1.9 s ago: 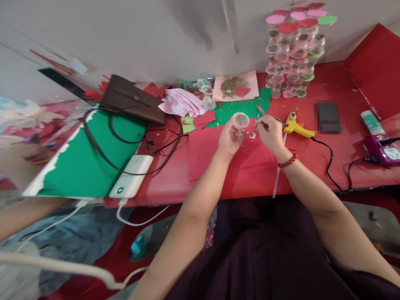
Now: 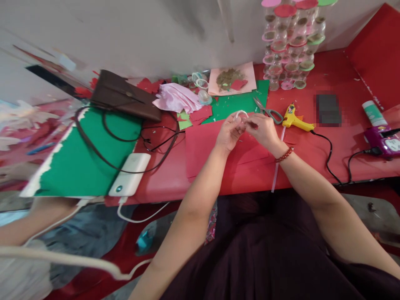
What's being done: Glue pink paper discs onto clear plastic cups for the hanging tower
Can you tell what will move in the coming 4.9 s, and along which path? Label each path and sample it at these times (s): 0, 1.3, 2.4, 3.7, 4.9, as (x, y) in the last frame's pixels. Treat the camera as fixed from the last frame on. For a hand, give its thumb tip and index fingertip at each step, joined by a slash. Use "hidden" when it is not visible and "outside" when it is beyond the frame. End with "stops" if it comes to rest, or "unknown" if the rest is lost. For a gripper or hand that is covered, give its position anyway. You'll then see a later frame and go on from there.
small clear plastic cup: (241, 118) (240, 119) (236, 117) (244, 123) (248, 125)
left hand: (242, 116)/(241, 112) (238, 113)/(240, 114) (229, 110)/(235, 110) (239, 122)/(241, 116) (246, 126)/(246, 116)
right hand: (246, 124)/(243, 128) (245, 126)/(241, 131) (253, 117)/(254, 122) (250, 118)/(246, 118) (248, 116)/(246, 118)

